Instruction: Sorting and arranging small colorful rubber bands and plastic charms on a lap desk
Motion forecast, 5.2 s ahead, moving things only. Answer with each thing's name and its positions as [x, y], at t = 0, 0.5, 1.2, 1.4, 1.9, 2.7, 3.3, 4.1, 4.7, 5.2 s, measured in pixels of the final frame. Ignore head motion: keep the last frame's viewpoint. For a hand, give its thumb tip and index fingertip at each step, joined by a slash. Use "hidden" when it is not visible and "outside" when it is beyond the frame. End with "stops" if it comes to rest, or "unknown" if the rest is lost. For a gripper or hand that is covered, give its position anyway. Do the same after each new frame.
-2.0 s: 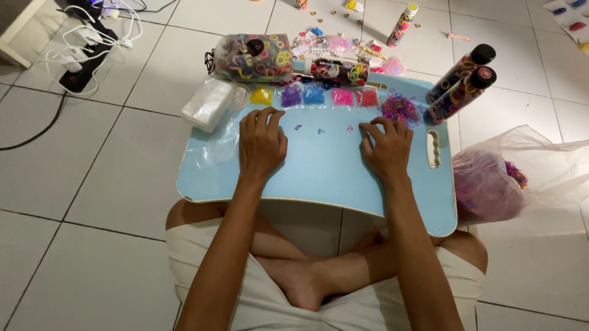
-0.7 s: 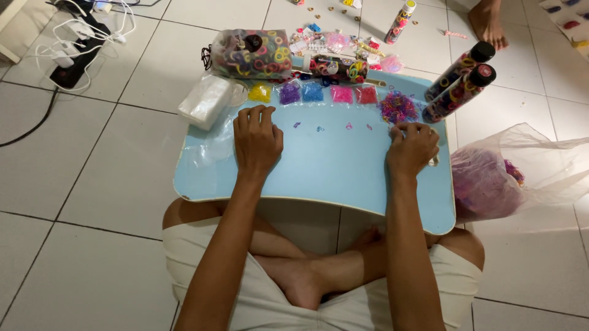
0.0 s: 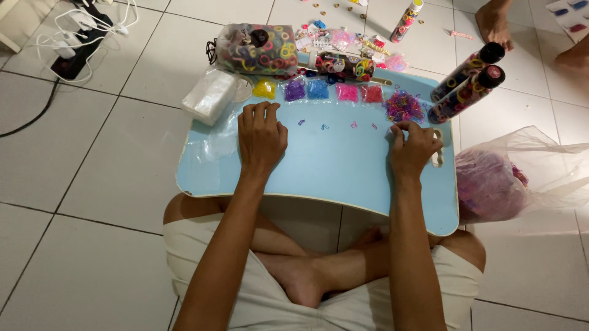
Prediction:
left hand: [276, 123]/[277, 107] [276, 123]/[278, 108] [277, 124]/[278, 107] [276, 124]/[277, 107] [222, 123]/[205, 107] [286, 130]/[290, 117] [286, 128]/[290, 117] [285, 129]/[289, 117] [284, 129]/[289, 118] [288, 131]/[291, 124]
right hand: [391, 126]/[399, 127] [388, 134]/[394, 130] [383, 134]/[382, 128] [379, 133]/[379, 128] [374, 130]/[374, 124] [393, 130]/[402, 124] [396, 123]/[403, 124] [395, 128]/[401, 127] [396, 128]/[399, 127] [362, 142]/[354, 143]

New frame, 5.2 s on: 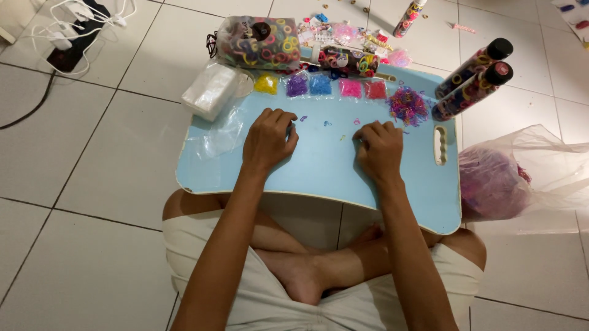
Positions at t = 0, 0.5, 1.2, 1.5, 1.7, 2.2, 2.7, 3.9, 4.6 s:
small yellow rubber band: [342, 138] [322, 131] [314, 127] [311, 125] [309, 124] hidden hidden hidden hidden
left hand: [291, 127]/[294, 120] [294, 129]/[297, 121] [300, 132]/[301, 123] [302, 133]/[301, 123] [302, 135]/[302, 125] [301, 133]/[297, 136] [295, 125]/[292, 125] [273, 116]/[259, 101] [270, 112]/[262, 98]
right hand: [365, 139]/[357, 139] [341, 142]/[333, 138] [330, 150]/[311, 138] [331, 156]/[309, 137] [336, 148]/[322, 126] [335, 144]/[329, 130] [369, 136]/[366, 122] [408, 138]/[408, 131] [403, 127]/[409, 128]

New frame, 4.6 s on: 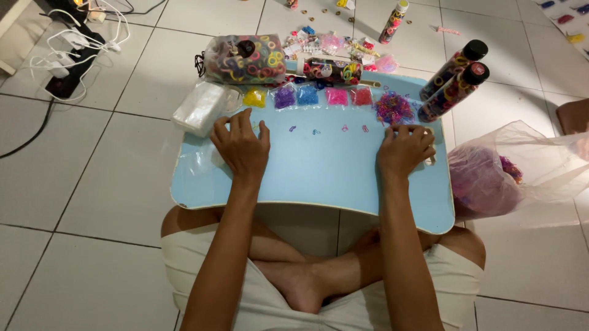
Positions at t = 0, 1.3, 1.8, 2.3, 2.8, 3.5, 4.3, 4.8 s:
small purple rubber band: [393, 137] [393, 137] [393, 137] [393, 137] [351, 139] [293, 142] hidden hidden
left hand: [259, 125]/[249, 112] [298, 149]/[297, 147] [269, 125]/[267, 127] [250, 128]/[248, 129] [265, 128]/[264, 125] [278, 134]/[278, 129] [283, 139]/[295, 126] [287, 136]/[292, 127]
right hand: [391, 131]/[396, 131] [318, 155]/[303, 148] [343, 141]/[339, 129] [421, 155]/[413, 142] [393, 138]/[399, 138] [311, 139]/[303, 132] [305, 151]/[293, 138] [306, 149]/[298, 132]

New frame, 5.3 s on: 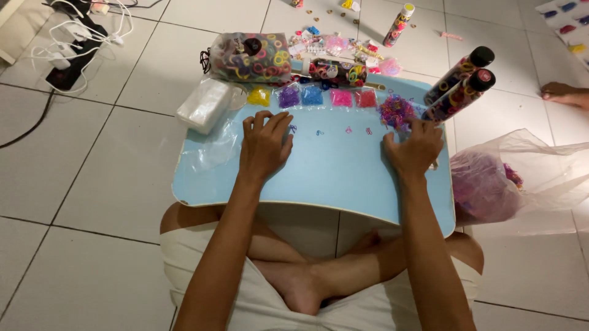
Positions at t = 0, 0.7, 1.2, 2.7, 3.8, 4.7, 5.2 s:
right hand: [394, 136]/[406, 123] [413, 137]/[416, 135] [378, 135]/[377, 135] [378, 140]/[382, 126] [383, 131]/[384, 129] [378, 130]/[375, 127] [384, 129]/[384, 128]

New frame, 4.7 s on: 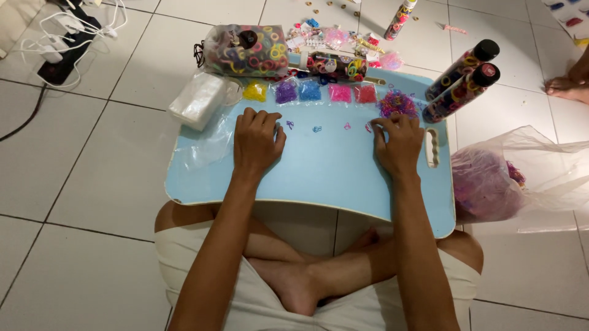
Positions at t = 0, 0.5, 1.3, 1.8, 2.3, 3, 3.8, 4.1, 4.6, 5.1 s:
left hand: [279, 127]/[279, 118] [278, 126]/[279, 118] [278, 126]/[278, 118] [249, 118]/[247, 103] [299, 145]/[296, 137] [278, 127]/[276, 128] [253, 122]/[252, 121] [278, 128]/[279, 119] [293, 140]/[289, 138] [292, 141]/[290, 136]
right hand: [377, 127]/[373, 124] [383, 126]/[383, 125] [382, 131]/[383, 129] [381, 123]/[380, 125] [340, 144]/[332, 145] [351, 142]/[343, 141] [409, 144]/[402, 136] [387, 131]/[391, 129] [366, 129]/[370, 130] [352, 141]/[350, 138]

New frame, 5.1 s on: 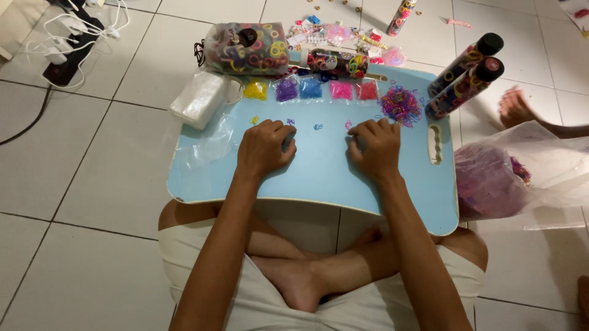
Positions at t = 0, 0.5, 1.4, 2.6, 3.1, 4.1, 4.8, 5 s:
left hand: [294, 139]/[291, 133] [293, 138]/[291, 133] [293, 137]/[292, 132] [293, 137]/[292, 132] [292, 137]/[292, 131] [293, 137]/[291, 132] [267, 120]/[268, 104] [266, 123]/[266, 109]
right hand: [354, 138]/[352, 135] [405, 137]/[405, 129] [399, 126]/[405, 125] [399, 126]/[402, 124] [399, 126]/[402, 125] [410, 127]/[407, 126] [391, 122]/[395, 125] [357, 130]/[359, 131]

